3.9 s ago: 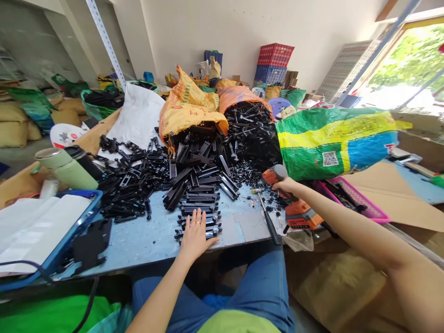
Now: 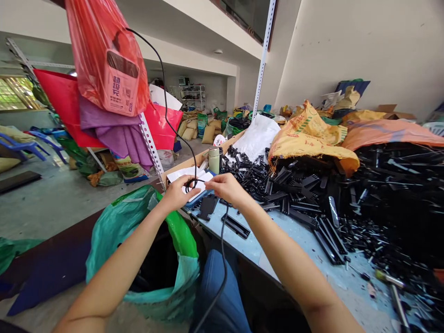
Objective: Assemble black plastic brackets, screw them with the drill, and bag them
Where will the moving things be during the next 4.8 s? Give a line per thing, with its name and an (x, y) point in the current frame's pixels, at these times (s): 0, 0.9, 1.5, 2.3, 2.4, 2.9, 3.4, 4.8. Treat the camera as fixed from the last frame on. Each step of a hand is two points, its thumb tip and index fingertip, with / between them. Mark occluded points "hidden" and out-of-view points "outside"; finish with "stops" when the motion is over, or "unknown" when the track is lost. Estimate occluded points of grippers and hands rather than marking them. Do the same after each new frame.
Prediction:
knotted black cable: (191, 183) (191, 163) (157, 132) (190, 180) stops
black plastic bracket channel: (235, 226) (235, 226) (235, 226) (229, 222) (241, 224) (291, 247) (296, 262) (292, 263)
short black plastic link: hidden hidden hidden hidden hidden (248, 207) (283, 235) (281, 248)
left hand: (200, 189)/(198, 178) (200, 153)/(198, 157) (170, 125)/(168, 121) unknown
right hand: (205, 184)/(206, 190) (214, 165)/(207, 171) (226, 176)/(238, 158) (239, 229)/(239, 221) (246, 229)/(246, 223) (295, 254)/(294, 239) (299, 242)/(290, 236) (305, 232)/(302, 221)

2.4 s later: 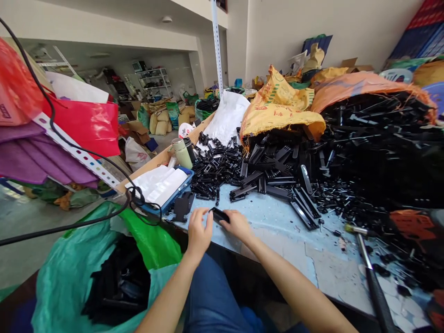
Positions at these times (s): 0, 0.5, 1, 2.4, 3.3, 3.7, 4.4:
black plastic bracket channel: (220, 216) (270, 222) (275, 235) (273, 239) (261, 238) (259, 238) (254, 240)
short black plastic link: hidden (224, 196) (257, 220) (257, 232) hidden hidden hidden
black forked plastic arm: hidden hidden hidden hidden (319, 175) (302, 205) (286, 259)
left hand: (208, 217)/(209, 213) (225, 200)/(226, 197) (254, 222)/(258, 215) (260, 230)/(258, 215) (269, 243)/(277, 236) (270, 243)/(275, 236) (283, 268)/(277, 243)
right hand: (222, 221)/(223, 214) (271, 234)/(269, 219) (272, 222)/(264, 217) (277, 210)/(275, 199) (317, 177)/(323, 176) (304, 217)/(304, 212) (290, 264)/(297, 262)

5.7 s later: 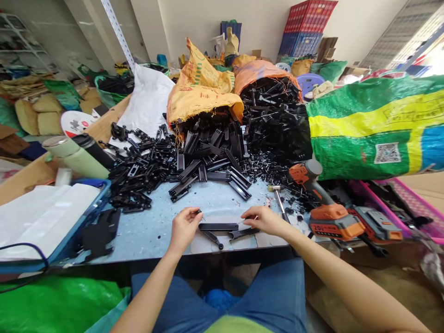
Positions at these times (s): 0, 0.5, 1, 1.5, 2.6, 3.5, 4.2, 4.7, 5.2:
black plastic bracket channel: (219, 227) (219, 227) (218, 226) (226, 227) (208, 193) stops
black plastic bracket channel: hidden hidden hidden hidden (220, 153) (214, 224) (220, 213) (225, 224) (220, 221)
short black plastic link: hidden hidden hidden hidden hidden (126, 203) (203, 212) (205, 227) (209, 244)
left hand: (203, 212)/(202, 208) (202, 225)/(204, 223) (202, 232)/(206, 222) (224, 233)/(222, 221) (187, 180)/(183, 176) (146, 201)/(142, 202) (209, 215)/(211, 201) (211, 220)/(211, 205) (213, 225)/(221, 218)
right hand: (246, 220)/(244, 218) (239, 226)/(235, 224) (242, 240)/(234, 226) (244, 238)/(242, 224) (225, 153)/(227, 154) (216, 230)/(211, 217) (221, 215)/(214, 200) (232, 189)/(228, 182) (264, 139)/(261, 138)

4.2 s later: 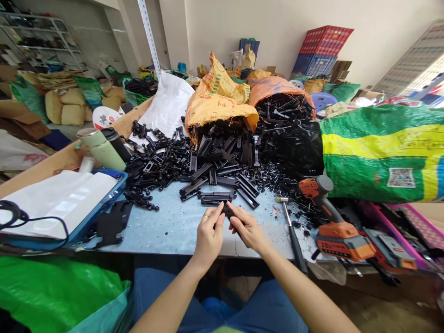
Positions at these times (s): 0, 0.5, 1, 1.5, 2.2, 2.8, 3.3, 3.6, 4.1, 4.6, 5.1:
black plastic bracket channel: (232, 216) (233, 229) (227, 226) (226, 226) (221, 228) (219, 231) (234, 231) stops
short black plastic link: (219, 212) (217, 228) (217, 246) stops
black forked plastic arm: hidden hidden hidden (229, 215) (246, 241) (243, 239) (253, 244) stops
left hand: (222, 217)/(225, 203) (220, 223)/(222, 208) (221, 228)/(229, 222) (220, 206)/(219, 200) (236, 232)/(240, 224) (243, 245)/(236, 232) (274, 194)/(273, 190) (269, 195)/(270, 194) (207, 220)/(211, 220) (214, 226)/(218, 221) (217, 235)/(220, 224)
right hand: (233, 219)/(227, 203) (243, 195)/(240, 188) (278, 151)/(275, 150) (240, 225)/(238, 215) (251, 246)/(255, 241) (249, 241)/(252, 236) (263, 242)/(263, 238) (305, 217)/(301, 215) (281, 209)/(278, 205) (248, 232)/(247, 234) (249, 250)/(244, 233)

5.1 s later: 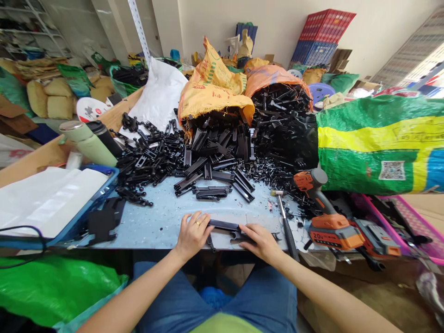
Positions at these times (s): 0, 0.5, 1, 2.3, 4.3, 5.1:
black plastic bracket channel: (225, 226) (226, 242) (230, 222) (211, 196) stops
black forked plastic arm: (250, 238) (247, 255) hidden hidden hidden hidden
short black plastic link: hidden hidden hidden (213, 215) (212, 242) hidden
left hand: (211, 230)/(214, 219) (232, 233)/(228, 237) (232, 232)/(230, 208) (213, 216)/(216, 212) (206, 232)/(199, 219) (220, 223)/(225, 217)
right hand: (243, 243)/(239, 226) (251, 242)/(256, 244) (235, 202)/(237, 193) (230, 222)/(227, 211) (239, 159)/(236, 154) (251, 241)/(248, 233)

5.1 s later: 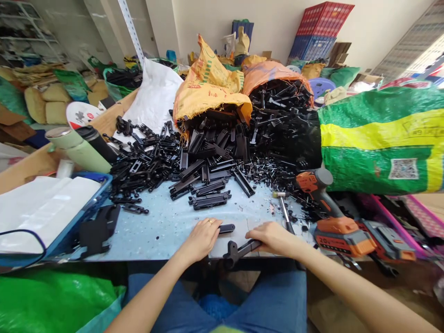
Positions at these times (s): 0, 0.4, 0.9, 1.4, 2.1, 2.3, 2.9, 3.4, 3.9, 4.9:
black plastic bracket channel: (219, 229) (212, 235) (227, 232) (227, 232) (222, 235) (222, 235) (228, 242) (227, 223) (206, 210) (206, 210)
black forked plastic arm: (244, 249) (242, 242) (246, 236) (251, 238) (251, 238) (251, 238) (252, 244) hidden hidden hidden
black plastic bracket channel: (243, 181) (243, 181) (243, 181) (243, 181) (243, 181) (243, 181) (243, 181) (243, 181) (243, 182) (233, 229)
left hand: (219, 230)/(225, 222) (239, 252)/(234, 231) (259, 211)/(258, 202) (248, 190)/(250, 185) (204, 232)/(209, 224) (202, 232)/(209, 225) (238, 236)/(228, 236) (230, 240)/(227, 215) (155, 193)/(141, 193) (214, 225)/(215, 210)
right hand: (253, 249)/(249, 239) (250, 247)/(255, 240) (253, 244)/(258, 236) (271, 182)/(271, 180) (243, 224)/(242, 222) (242, 229)/(240, 229) (255, 240)/(265, 243) (231, 198)/(231, 192) (241, 182)/(245, 187) (228, 222)/(221, 205)

